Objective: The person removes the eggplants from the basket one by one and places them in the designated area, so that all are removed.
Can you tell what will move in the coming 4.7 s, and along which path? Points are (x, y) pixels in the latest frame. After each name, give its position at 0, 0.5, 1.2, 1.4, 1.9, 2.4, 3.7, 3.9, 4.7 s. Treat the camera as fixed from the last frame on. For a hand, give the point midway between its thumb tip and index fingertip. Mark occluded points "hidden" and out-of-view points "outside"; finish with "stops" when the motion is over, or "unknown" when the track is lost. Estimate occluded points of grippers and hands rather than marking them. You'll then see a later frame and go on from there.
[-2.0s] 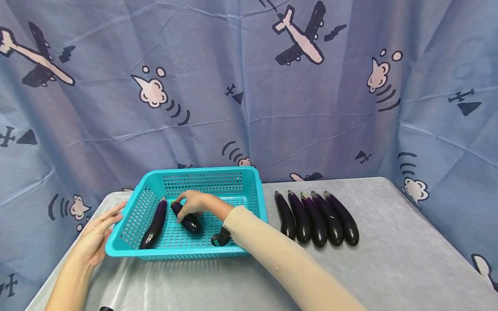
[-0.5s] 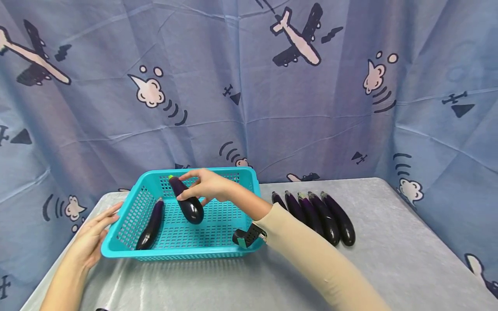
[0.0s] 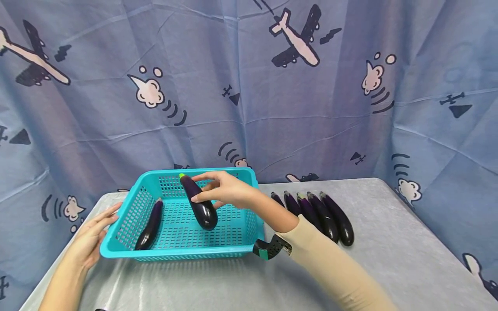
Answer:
eggplant with bright green stem: (199, 203) (224, 203) (257, 203) (268, 208) (291, 209) (316, 211) (352, 208) (353, 211) (355, 220)
right hand: (201, 189) (226, 188) (262, 190) (271, 194) (296, 195) (323, 198) (357, 198) (357, 201) (359, 209)

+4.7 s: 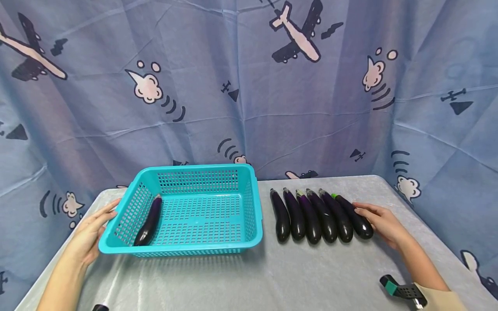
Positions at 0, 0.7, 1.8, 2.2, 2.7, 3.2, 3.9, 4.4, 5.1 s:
right hand: (358, 206) (361, 207) (359, 196) (352, 189) (330, 178) (304, 171) (277, 169) (248, 167) (205, 173)

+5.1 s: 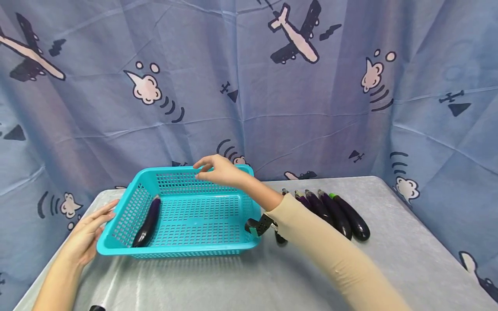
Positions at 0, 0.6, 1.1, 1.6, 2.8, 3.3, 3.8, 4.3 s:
eggplant with pale stem: (149, 223) (149, 223) (149, 223) (149, 223) (153, 225) (164, 217) stops
right hand: (204, 174) (183, 178) (173, 182) (158, 201) (160, 218) (168, 214) (169, 207) (169, 206)

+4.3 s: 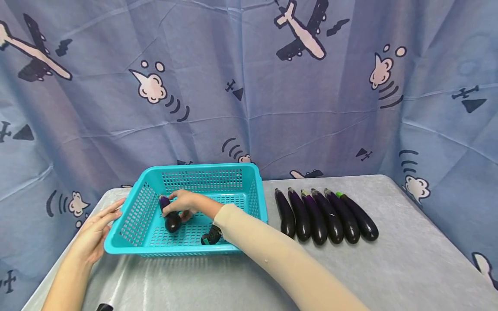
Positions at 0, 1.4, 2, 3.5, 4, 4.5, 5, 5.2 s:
eggplant with pale stem: (170, 213) (171, 201) (176, 192) (192, 194) (210, 198) (235, 204) (264, 207) (272, 208)
right hand: (175, 205) (174, 195) (179, 185) (193, 180) (210, 180) (235, 183) (262, 187) (272, 188)

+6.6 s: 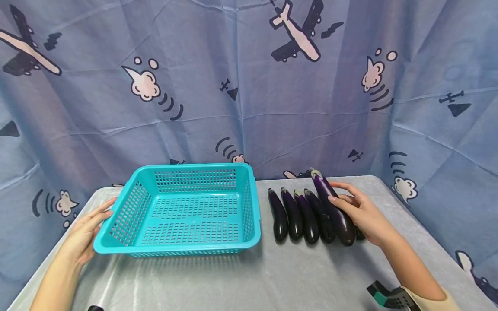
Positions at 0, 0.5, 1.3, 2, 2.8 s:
eggplant with pale stem: (334, 208) (348, 202) (366, 207) (364, 215) (362, 216)
right hand: (335, 189) (351, 185) (370, 193) (367, 202) (367, 202)

